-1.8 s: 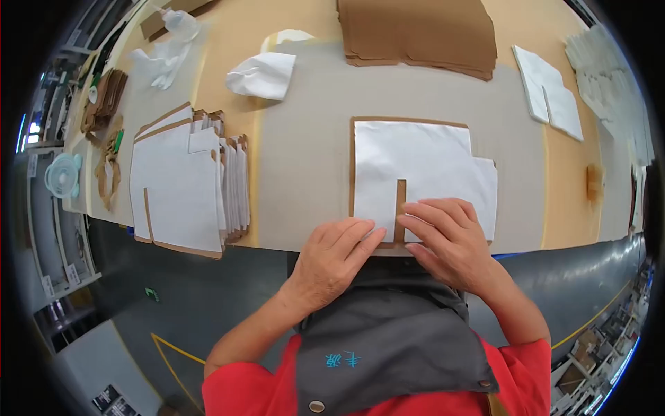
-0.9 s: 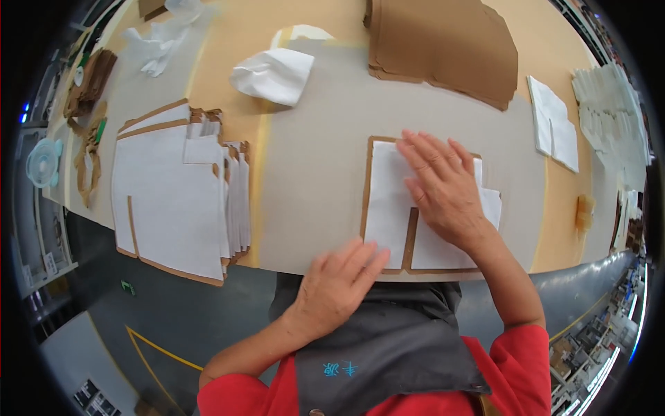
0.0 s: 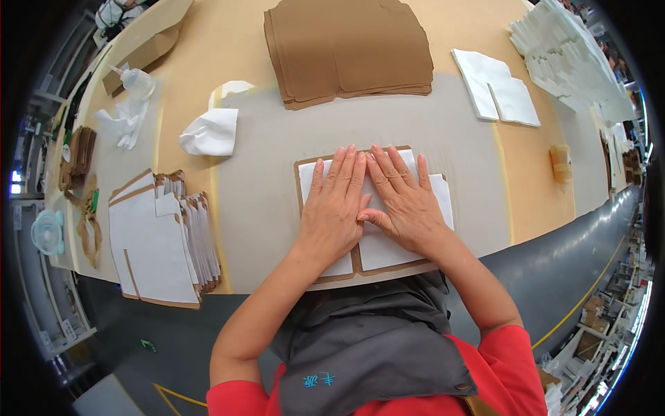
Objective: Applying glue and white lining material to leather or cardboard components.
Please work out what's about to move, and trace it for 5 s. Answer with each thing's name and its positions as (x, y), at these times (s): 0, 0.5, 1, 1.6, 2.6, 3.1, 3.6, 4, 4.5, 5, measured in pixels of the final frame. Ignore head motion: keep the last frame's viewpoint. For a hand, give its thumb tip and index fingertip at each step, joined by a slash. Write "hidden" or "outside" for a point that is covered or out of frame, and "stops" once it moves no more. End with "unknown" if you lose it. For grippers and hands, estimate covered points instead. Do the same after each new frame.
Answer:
white slotted lining sheet: (373, 212) (373, 212) (373, 212) (373, 208) (373, 210) (372, 211) (387, 222) (513, 255) (514, 177) (513, 160)
left hand: (367, 199)/(361, 158) (337, 225)/(313, 175) (369, 297)/(361, 238) (292, 193)/(270, 161) (300, 194)/(303, 169) (309, 193)/(323, 183) (300, 193)/(318, 185) (299, 190)/(320, 168) (382, 230)/(384, 183) (430, 312)/(450, 260)
right hand: (358, 217)/(372, 159) (401, 243)/(430, 182) (380, 298)/(384, 234) (330, 172)/(331, 168) (343, 175)/(336, 173) (354, 188)/(347, 187) (396, 225)/(386, 221) (567, 252)/(568, 244) (537, 155)/(534, 156) (484, 166)/(482, 142)

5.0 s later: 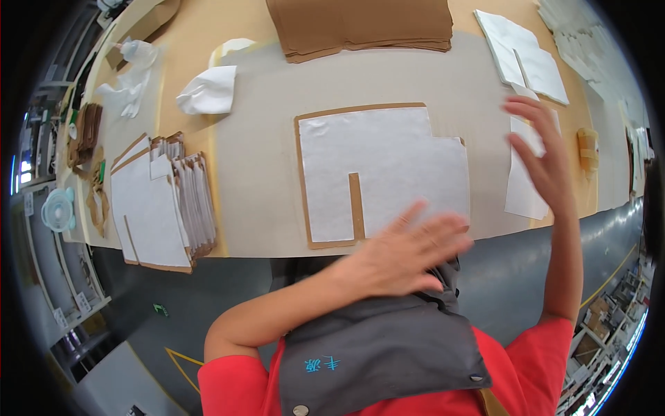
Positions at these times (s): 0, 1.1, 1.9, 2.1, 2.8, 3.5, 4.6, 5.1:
brown leather panel with white lining: (381, 175) (151, 203) (150, 211) stops
plain brown leather panel: hidden hidden outside outside outside outside (386, 177) (387, 176)
left hand: (437, 293)/(464, 238) (148, 256)/(134, 232) (279, 259)/(275, 250) (323, 240)/(324, 229) (289, 44)/(295, 37) outside (325, 183)/(321, 165) (408, 187)/(422, 146)
right hand: (511, 136)/(509, 109) (142, 113)/(162, 96) (339, 54)/(339, 57) (343, 52)/(340, 57) (327, 33)/(334, 38) (404, 28)/(417, 10) (459, 153)/(474, 158) (508, 139)/(530, 118)

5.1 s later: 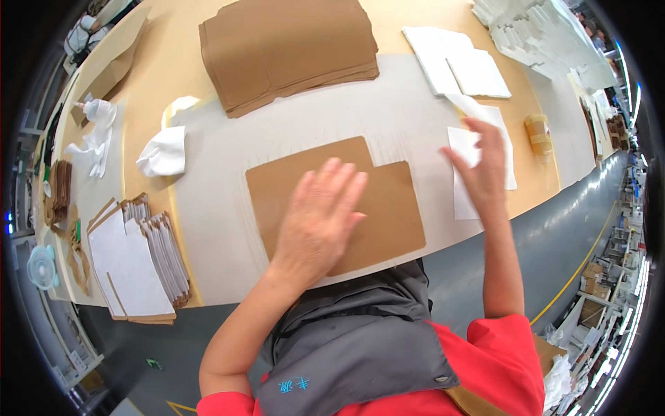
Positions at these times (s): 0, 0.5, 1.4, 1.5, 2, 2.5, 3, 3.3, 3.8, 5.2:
amber glue squeeze bottle: (538, 134) (542, 130) (446, 141) (412, 160) (338, 196) (337, 210) (392, 202) (425, 198) (456, 171) (496, 233)
left hand: (356, 218)/(361, 177) (403, 242)/(410, 190) (339, 227)/(325, 180) (314, 229)/(290, 189) (306, 235)/(283, 203) (305, 236)/(283, 204) (305, 237)/(282, 205) (300, 241)/(279, 207) (293, 240)/(273, 209) (277, 230)/(266, 202)
right hand: (450, 149)/(470, 123) (538, 125)/(540, 127) (469, 172)/(460, 106) (411, 196)/(432, 112) (317, 252)/(334, 171) (324, 258)/(330, 187) (363, 254)/(394, 181) (389, 248)/(433, 174) (436, 196)/(472, 139) (491, 254)/(512, 205)

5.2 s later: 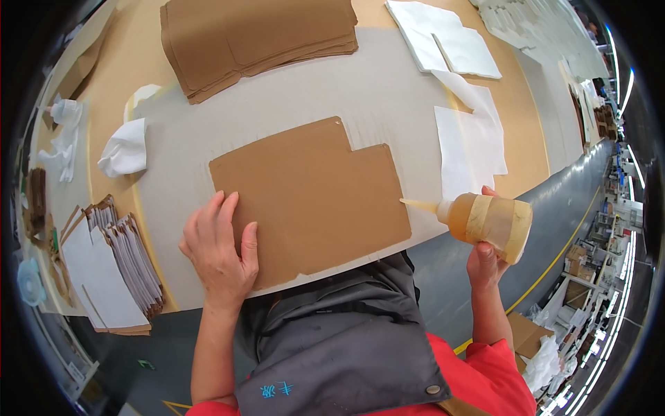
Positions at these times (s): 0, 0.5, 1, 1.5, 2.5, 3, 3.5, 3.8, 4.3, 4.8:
amber glue squeeze bottle: (485, 222) (482, 250) (448, 262) (410, 264) (393, 223) (400, 235) (416, 274) (439, 180) (384, 192) (390, 237)
left hand: (247, 226)/(232, 196) (242, 224)/(230, 194) (239, 224)/(233, 194) (242, 224)/(237, 194) (246, 242)/(242, 220) (241, 240)/(242, 220) (236, 239)/(238, 217) (217, 247)/(216, 226) stops
right hand: (482, 247)/(502, 192) (481, 277)/(493, 219) (442, 295)/(462, 222) (424, 296)/(431, 216) (367, 283)/(409, 169) (393, 276)/(410, 181) (410, 328)/(436, 221) (472, 209)/(448, 143) (394, 223)/(402, 141) (397, 271)/(395, 191)

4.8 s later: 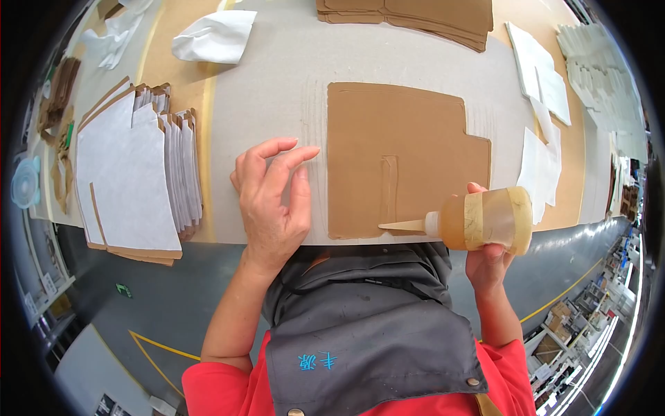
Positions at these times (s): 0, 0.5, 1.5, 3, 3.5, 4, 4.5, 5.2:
white slotted lining sheet: (540, 164) (540, 164) (540, 164) (517, 166) (549, 182) (578, 203) (591, 122) (416, 173)
amber glue squeeze bottle: (481, 220) (446, 220) (457, 127) (579, 179) stops
left hand: (295, 172)/(310, 152) (300, 169)/(313, 149) (297, 174)/(313, 153) (285, 176)/(306, 158) (550, 149)/(583, 118) (591, 211)/(596, 205) unknown
right hand: (494, 250)/(487, 183) (472, 248)/(455, 175) (478, 136)/(464, 95) (550, 130)/(555, 130) (574, 171)/(580, 168) (609, 236)/(625, 224) (561, 264)/(536, 163) (503, 234)/(502, 217)

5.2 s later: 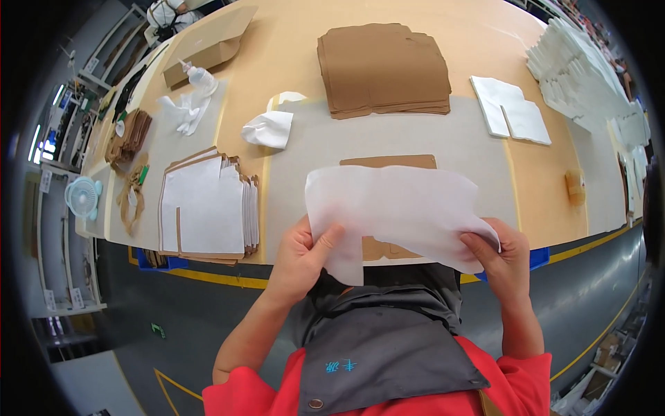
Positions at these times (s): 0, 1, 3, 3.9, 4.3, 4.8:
white slotted lining sheet: (397, 211) (402, 221) (430, 237) (410, 207) (409, 199) (408, 198)
left hand: (339, 225)/(347, 213) (347, 225)/(346, 212) (361, 233)/(359, 252) (363, 211)/(365, 218) (363, 201)/(364, 207) (362, 199)/(364, 204)
right hand: (463, 238)/(462, 227) (452, 228)/(452, 219) (484, 240)/(477, 212) (459, 218)/(453, 207) (455, 210)/(456, 200) (452, 209)/(454, 199)

